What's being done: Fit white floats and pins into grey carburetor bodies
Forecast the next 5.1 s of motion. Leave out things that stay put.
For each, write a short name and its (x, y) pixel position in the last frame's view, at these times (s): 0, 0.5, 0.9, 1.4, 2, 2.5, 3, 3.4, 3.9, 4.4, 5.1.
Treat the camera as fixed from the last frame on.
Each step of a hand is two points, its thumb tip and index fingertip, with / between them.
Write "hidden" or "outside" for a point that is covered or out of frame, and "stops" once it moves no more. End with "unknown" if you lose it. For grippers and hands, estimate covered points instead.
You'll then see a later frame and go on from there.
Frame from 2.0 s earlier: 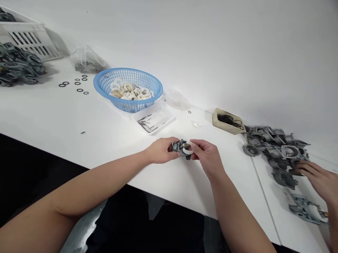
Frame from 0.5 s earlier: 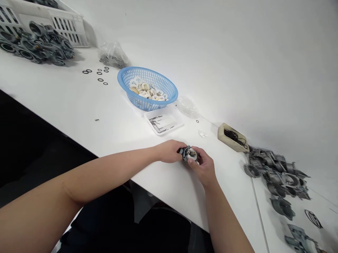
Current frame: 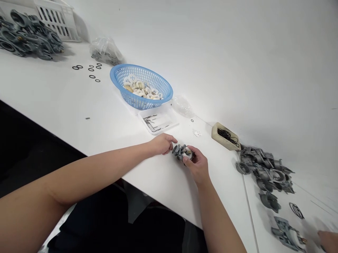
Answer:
thin metal pin: hidden hidden (173, 140) (177, 146) (178, 148) (179, 149) (179, 149) (179, 149) (177, 150) hidden hidden
left hand: (170, 149)/(177, 144) (172, 143)/(174, 134) (175, 141)/(172, 133) (178, 147)/(177, 140) (178, 150)/(178, 143) (178, 150)/(179, 147) (177, 149)/(180, 149) (176, 148)/(180, 148) (175, 149)/(179, 149) (179, 153)/(180, 148) (181, 156)/(181, 156)

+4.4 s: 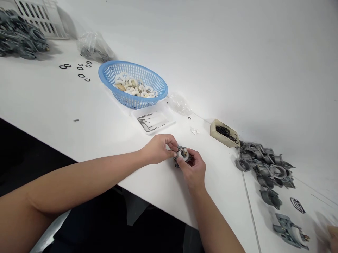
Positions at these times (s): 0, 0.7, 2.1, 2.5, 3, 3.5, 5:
left hand: (176, 154)/(177, 149) (177, 157)/(178, 157) (177, 157)/(181, 150) (177, 156)/(179, 149) (175, 155)/(182, 147) (175, 155)/(182, 141) (167, 158)/(180, 141)

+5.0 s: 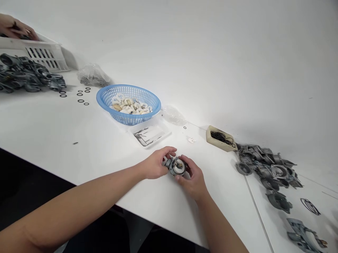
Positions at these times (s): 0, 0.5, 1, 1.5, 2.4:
right hand: (176, 175)/(180, 156) (176, 176)/(183, 154) (176, 176)/(183, 154) (177, 176)/(182, 154) (178, 173)/(189, 153)

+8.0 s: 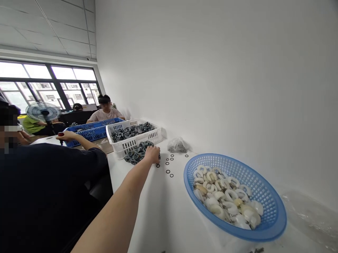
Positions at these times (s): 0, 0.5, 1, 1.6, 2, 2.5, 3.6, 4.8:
grey carburetor body: (157, 155) (191, 212) hidden hidden hidden hidden hidden hidden
left hand: (161, 157)/(158, 152) (202, 222)/(185, 189) unknown

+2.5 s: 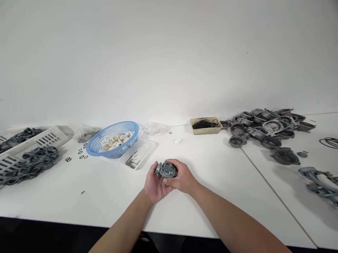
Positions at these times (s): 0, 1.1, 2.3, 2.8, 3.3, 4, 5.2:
white plastic float: hidden hidden hidden hidden (116, 142) (147, 162) (158, 169)
left hand: (160, 163)/(172, 168) (105, 161)/(108, 161) (120, 147)/(120, 144) (120, 147)/(119, 146) (117, 141)/(116, 140) (148, 167)/(147, 167) (162, 171)/(157, 162)

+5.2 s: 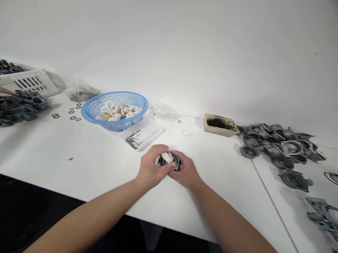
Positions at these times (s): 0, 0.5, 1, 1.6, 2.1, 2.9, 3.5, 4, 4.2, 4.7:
white plastic float: (167, 157) (174, 158) (173, 161) (171, 161) (171, 160) (171, 163) stops
left hand: (172, 162)/(168, 151) (176, 164)/(176, 156) (174, 165)/(173, 150) (172, 164)/(168, 148) (174, 167)/(168, 149) (171, 169)/(172, 155) (166, 174)/(174, 151) (166, 174)/(173, 150) (164, 176)/(169, 148) (130, 139)/(135, 138)
right hand: (168, 169)/(169, 155) (169, 168)/(169, 158) (169, 170)/(168, 154) (168, 172)/(171, 152) (175, 173)/(171, 153) (171, 170)/(169, 154) (167, 169)/(169, 155) stops

